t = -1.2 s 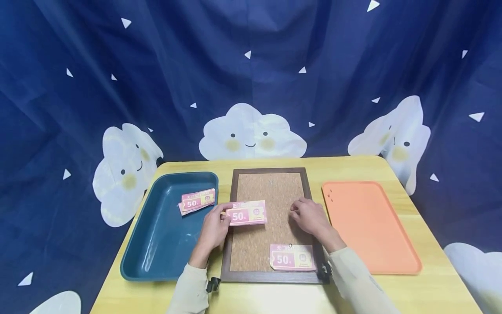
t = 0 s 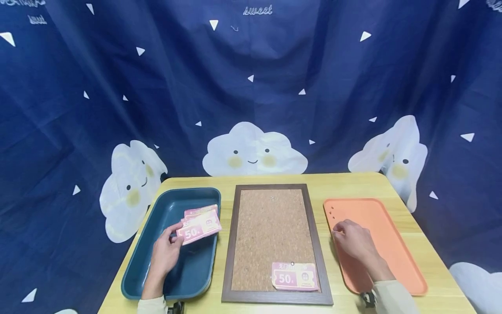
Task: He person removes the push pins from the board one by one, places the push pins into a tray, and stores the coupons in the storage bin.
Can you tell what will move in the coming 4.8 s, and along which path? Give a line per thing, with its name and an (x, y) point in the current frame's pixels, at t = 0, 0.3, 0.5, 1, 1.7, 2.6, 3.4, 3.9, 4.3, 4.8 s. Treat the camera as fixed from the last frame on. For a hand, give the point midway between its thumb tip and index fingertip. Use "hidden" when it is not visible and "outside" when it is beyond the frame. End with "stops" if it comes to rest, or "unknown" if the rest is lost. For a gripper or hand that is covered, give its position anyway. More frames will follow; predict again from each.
pink 50 coupon: (199, 227) (192, 227) (193, 225) (192, 220) (195, 212) (201, 213) stops
left hand: (179, 231) (171, 232) (172, 229) (172, 223) (176, 216) (182, 218) stops

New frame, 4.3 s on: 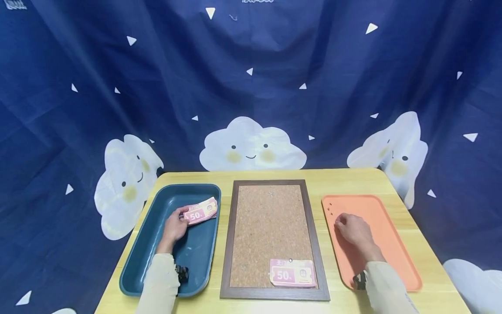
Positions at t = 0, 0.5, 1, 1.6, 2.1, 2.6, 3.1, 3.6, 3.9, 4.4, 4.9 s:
left hand: (183, 216) (182, 214) (187, 210) (197, 209) (211, 214) (220, 217) (234, 226) (242, 234) (252, 241) (262, 253) (271, 263)
right hand: (337, 225) (337, 222) (336, 221) (335, 219) (325, 219) (316, 225) (307, 236) (302, 242) (299, 247) (297, 254) (294, 259)

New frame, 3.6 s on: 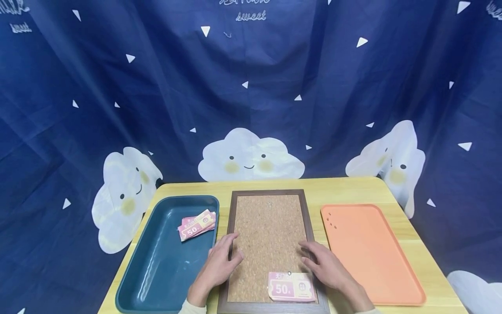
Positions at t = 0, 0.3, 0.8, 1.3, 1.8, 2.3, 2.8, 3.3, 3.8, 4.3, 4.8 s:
left hand: (239, 245) (249, 252) (259, 265) (268, 274) (273, 281) stops
right hand: (300, 252) (297, 258) (295, 265) (292, 270) stops

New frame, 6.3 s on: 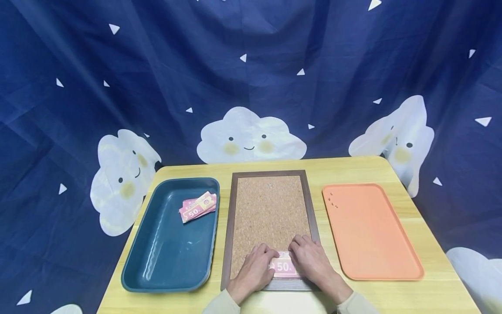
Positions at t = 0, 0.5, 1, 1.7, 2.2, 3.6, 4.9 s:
left hand: (275, 264) (275, 265) (276, 265) (276, 265) (276, 265) (275, 264) (271, 255)
right hand: (290, 253) (290, 253) (290, 253) (291, 254) (291, 253) (290, 253) (299, 243)

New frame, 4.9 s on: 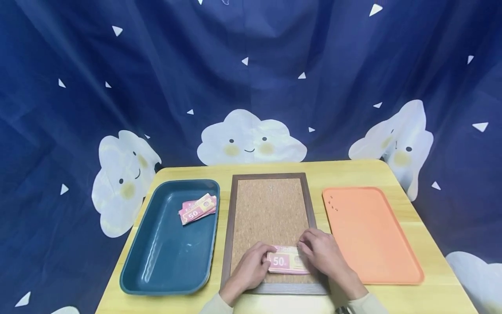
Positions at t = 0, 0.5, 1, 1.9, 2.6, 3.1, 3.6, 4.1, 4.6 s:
pink 50 coupon: (288, 260) (274, 246) (252, 230) (235, 223) (229, 215) (224, 210) (217, 206) (212, 204) (204, 203)
small push pin: hidden (314, 234) (320, 232) (327, 226) (330, 223) (333, 219) (334, 217) stops
left hand: (272, 257) (256, 243) (233, 231) (216, 225) (208, 219) (203, 214) (197, 210) (192, 208) (186, 207)
right hand: (299, 245) (313, 237) (322, 232) (328, 228) (332, 224) (335, 220) (336, 217) stops

